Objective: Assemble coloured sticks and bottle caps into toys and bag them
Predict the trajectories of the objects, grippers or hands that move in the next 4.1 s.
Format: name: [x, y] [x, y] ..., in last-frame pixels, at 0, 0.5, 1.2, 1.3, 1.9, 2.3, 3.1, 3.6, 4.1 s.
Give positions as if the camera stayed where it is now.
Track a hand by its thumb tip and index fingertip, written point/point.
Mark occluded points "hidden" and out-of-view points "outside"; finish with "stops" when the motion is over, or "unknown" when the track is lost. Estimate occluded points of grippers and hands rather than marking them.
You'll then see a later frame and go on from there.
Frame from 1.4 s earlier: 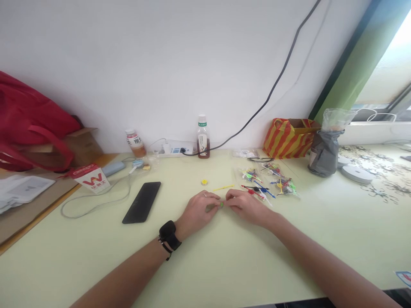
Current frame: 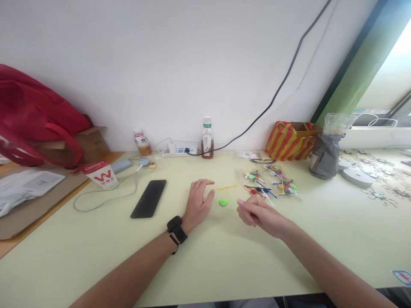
yellow cap: [208, 181] [208, 181] [206, 185] [204, 182] [218, 185] [221, 190] [227, 201] [229, 199] [223, 193]
yellow arrow stick: [226, 187] [226, 187] [237, 179] [239, 177] [225, 190] [221, 190] [228, 202] [231, 204] [224, 196]
left hand: [212, 191]/[216, 186] [205, 188]/[212, 181] [207, 187]/[206, 185] [207, 185]/[205, 182] [222, 195]/[222, 181] [225, 198]/[226, 193] [228, 201]/[233, 201] [228, 203]/[227, 196] [223, 195]/[222, 189]
right hand: [237, 199]/[253, 224] [240, 191]/[231, 187] [242, 184]/[238, 181] [242, 182]/[239, 172] [229, 197]/[228, 193] [226, 200]/[225, 197] [232, 192]/[233, 192] [234, 189]/[230, 184] [236, 192]/[239, 203]

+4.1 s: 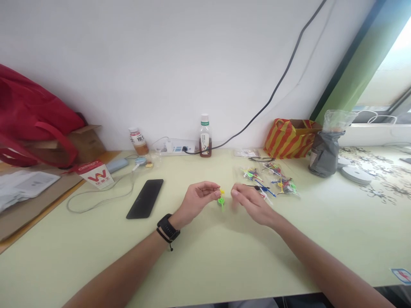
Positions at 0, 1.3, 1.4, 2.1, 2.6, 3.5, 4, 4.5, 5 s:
yellow cap: [221, 192] [212, 186] [212, 186] [212, 182] [214, 184] [211, 185] [209, 183] [212, 182] [216, 186]
yellow arrow stick: [222, 196] [213, 187] [214, 190] [213, 184] hidden hidden hidden hidden [217, 188]
left hand: [221, 195]/[220, 189] [214, 187]/[210, 185] [214, 187]/[210, 185] [212, 183]/[209, 181] [214, 186]/[213, 182] [212, 185]/[209, 184] [210, 182]/[208, 181] [212, 183]/[212, 179] [216, 189]/[217, 185]
right hand: [234, 192]/[237, 203] [232, 190]/[241, 208] [232, 190]/[241, 208] [230, 204]/[224, 206] [230, 198]/[225, 195] [244, 178]/[248, 198] [244, 177]/[246, 195] [226, 204]/[221, 202] [230, 196]/[231, 172]

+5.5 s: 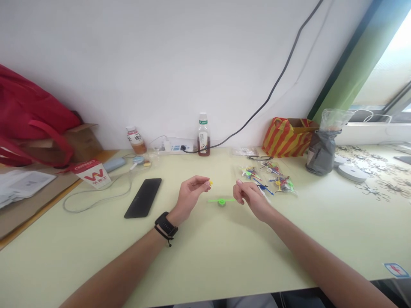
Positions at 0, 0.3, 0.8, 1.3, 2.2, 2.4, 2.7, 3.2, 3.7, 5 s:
right hand: [237, 181]/[242, 204] [235, 183]/[238, 205] [235, 182]/[239, 203] [225, 208]/[226, 206] [225, 202]/[223, 205] [224, 202]/[222, 205] [226, 198]/[223, 194] [227, 196]/[231, 198] [232, 190]/[241, 211] [223, 203]/[223, 203]

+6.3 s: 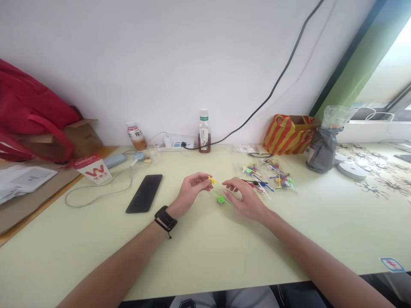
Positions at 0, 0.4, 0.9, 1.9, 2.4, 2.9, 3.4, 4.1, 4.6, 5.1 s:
yellow cap: [213, 181] [212, 181] [211, 181] [213, 182] [213, 180] [210, 179] [206, 178] [216, 195] [210, 199] [211, 199]
yellow arrow stick: hidden hidden hidden hidden hidden hidden [204, 181] [218, 195] [213, 201] [215, 200]
red spinner toy: [250, 185] [250, 185] [250, 185] [250, 185] [250, 185] [250, 185] [250, 185] [247, 184] [224, 203] [223, 200]
left hand: [212, 181]/[213, 179] [211, 180]/[212, 178] [211, 180]/[211, 178] [212, 182]/[213, 179] [212, 181]/[213, 177] [211, 179]/[211, 175] [205, 174]/[208, 176] [221, 204]/[224, 193] [225, 211]/[227, 189] [226, 211]/[228, 189]
right hand: [227, 192]/[223, 187] [226, 194]/[223, 194] [224, 200]/[220, 202] [226, 191]/[226, 172] [233, 187]/[245, 206] [232, 187]/[239, 207] [221, 210]/[214, 207] [244, 185]/[244, 186] [240, 183]/[240, 180] [245, 188]/[250, 193]

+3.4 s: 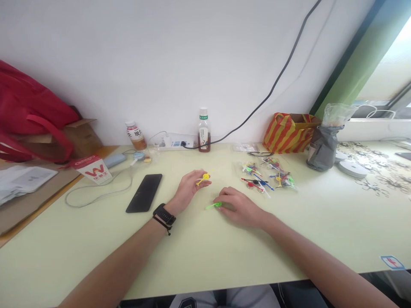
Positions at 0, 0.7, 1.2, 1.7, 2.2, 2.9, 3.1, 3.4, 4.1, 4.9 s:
yellow cap: [206, 177] [216, 194] [210, 198] [211, 198] [209, 197] stops
yellow arrow stick: [204, 180] [218, 194] [213, 200] [215, 199] [211, 197] [206, 196] stops
red spinner toy: [250, 185] [246, 183] [224, 202] [223, 199] [220, 199] [216, 195] stops
blue spinner toy: [263, 183] [263, 183] [263, 183] [263, 183] [227, 191] [223, 197] stops
black spinner toy: [256, 182] [256, 182] [256, 182] [256, 182] [222, 195] [215, 194] stops
clear plastic bag: hidden hidden hidden hidden hidden [240, 150] [237, 151] [232, 151] [225, 130] [215, 156]
left hand: [205, 173]/[208, 175] [221, 203]/[224, 192] [225, 210]/[227, 188] [226, 210]/[228, 188] [225, 205]/[227, 197] [213, 172]/[211, 162] [204, 171]/[204, 157] [195, 168]/[194, 161] [213, 154]/[211, 158] [204, 152]/[201, 156]
right hand: [221, 209]/[213, 206] [243, 184]/[244, 185] [240, 182]/[240, 179] [245, 187]/[250, 192] [231, 196]/[224, 192] [233, 157]/[230, 154] [224, 157]/[225, 157] [230, 150]/[231, 149] [237, 127]/[244, 116] [222, 144]/[226, 146]

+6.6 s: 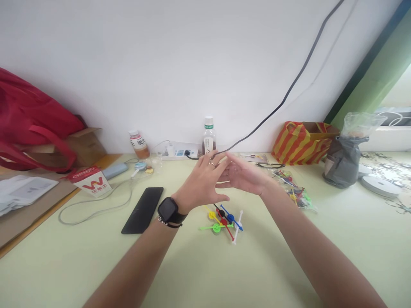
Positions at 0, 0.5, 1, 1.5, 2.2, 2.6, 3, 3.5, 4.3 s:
blue spinner toy: [231, 218] [231, 218] [233, 219] [236, 169] [218, 186] [204, 195] [205, 192] [206, 193] [208, 182]
black spinner toy: [222, 214] [222, 214] [227, 211] [248, 167] [238, 169] [238, 159] [222, 175] [210, 185] [207, 176]
white spinner toy: [238, 226] [238, 226] [238, 226] [238, 226] [238, 226] [238, 226] [238, 226] [238, 226] [235, 202]
clear plastic bag: [218, 171] [206, 169] [202, 181] [201, 185] [207, 186] [205, 187] [205, 186] [207, 185] [214, 176]
left hand: [229, 198]/[235, 159] [210, 182]/[204, 157] [210, 189]/[212, 169] [210, 191]/[215, 173] [214, 187]/[226, 175] [214, 186]/[224, 175] [214, 183]/[225, 170] [207, 166]/[224, 172] [216, 177]/[214, 170]
right hand: [226, 153]/[211, 166] [225, 175]/[225, 180] [225, 208]/[226, 209] [247, 163]/[249, 164] [238, 160]/[241, 165] [243, 150]/[245, 153] [227, 161]/[229, 167] [227, 169]/[224, 171] [235, 195]/[236, 194]

